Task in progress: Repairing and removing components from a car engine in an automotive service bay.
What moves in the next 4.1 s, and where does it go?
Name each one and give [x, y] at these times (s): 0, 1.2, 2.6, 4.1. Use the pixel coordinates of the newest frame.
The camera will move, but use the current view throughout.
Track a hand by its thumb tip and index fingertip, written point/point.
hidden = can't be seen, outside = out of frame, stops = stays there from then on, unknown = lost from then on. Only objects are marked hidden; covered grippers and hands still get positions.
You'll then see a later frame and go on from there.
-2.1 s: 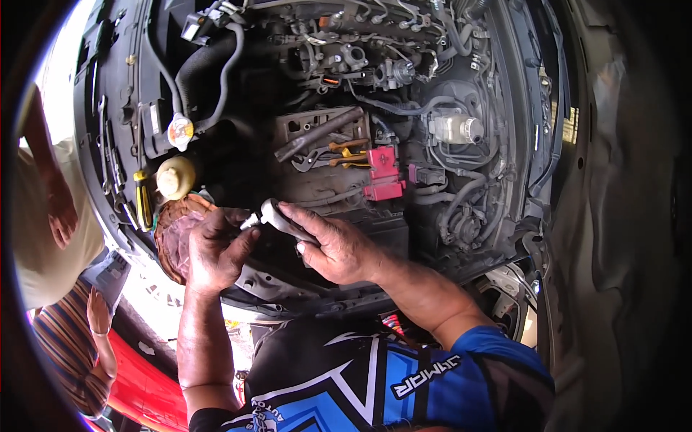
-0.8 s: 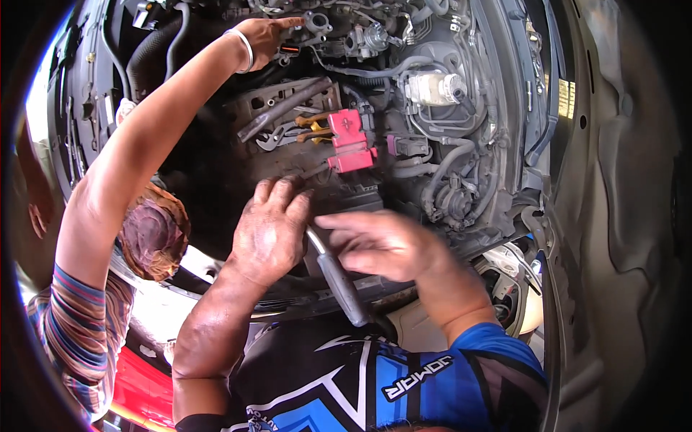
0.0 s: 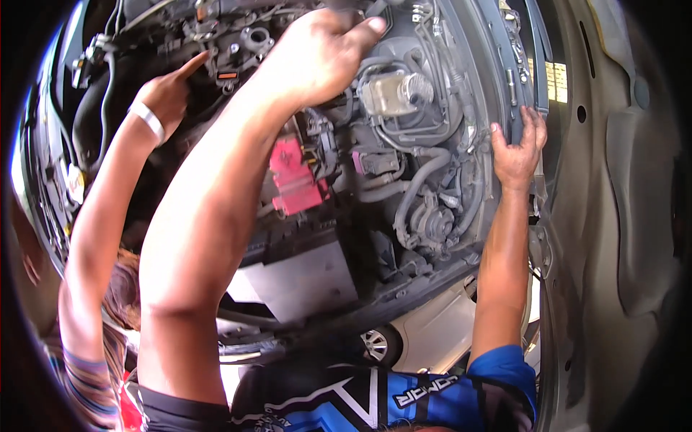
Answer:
ratchet wrench with dark grip: [344, 9] [268, 137] hidden [264, 136]
left hand: [379, 29]/[347, 54] [245, 157]/[244, 150] [367, 54]/[371, 49] [277, 104]/[274, 100]
right hand: [495, 125]/[524, 105] [494, 129]/[519, 108] [498, 143]/[521, 120] [501, 134]/[523, 112]

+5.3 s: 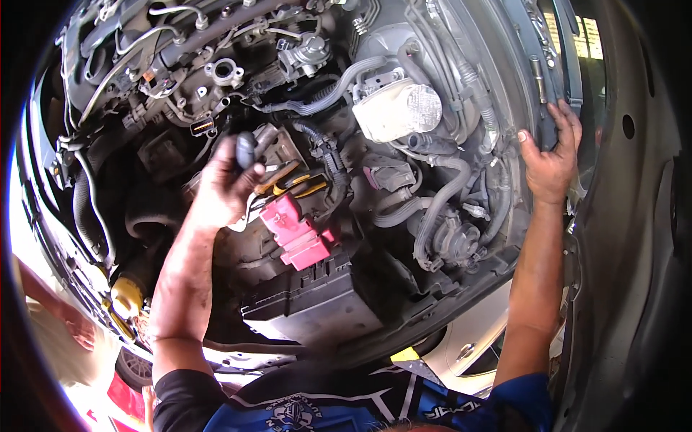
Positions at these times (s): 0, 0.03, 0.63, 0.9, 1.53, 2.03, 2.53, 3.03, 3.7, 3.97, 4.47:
ratchet wrench with dark grip: [245, 150] [241, 144] [368, 11] hidden hidden hidden hidden hidden hidden hidden outside
left hand: [262, 174]/[258, 144] [261, 166]/[256, 136] [381, 20]/[386, 12] [389, 14]/[387, 5] [375, 11]/[385, 21] [380, 2]/[377, 15] outside/[373, 4] outside outside/[357, 5] [368, 14]/[353, 8] [341, 37]/[336, 37]

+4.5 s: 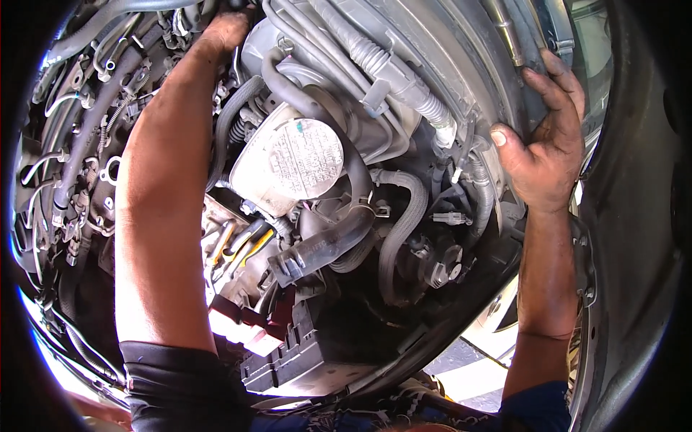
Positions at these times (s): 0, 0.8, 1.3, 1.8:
left hand: [247, 48]/[244, 49] [254, 26]/[248, 18] [246, 39]/[246, 26] [247, 30]/[236, 17]

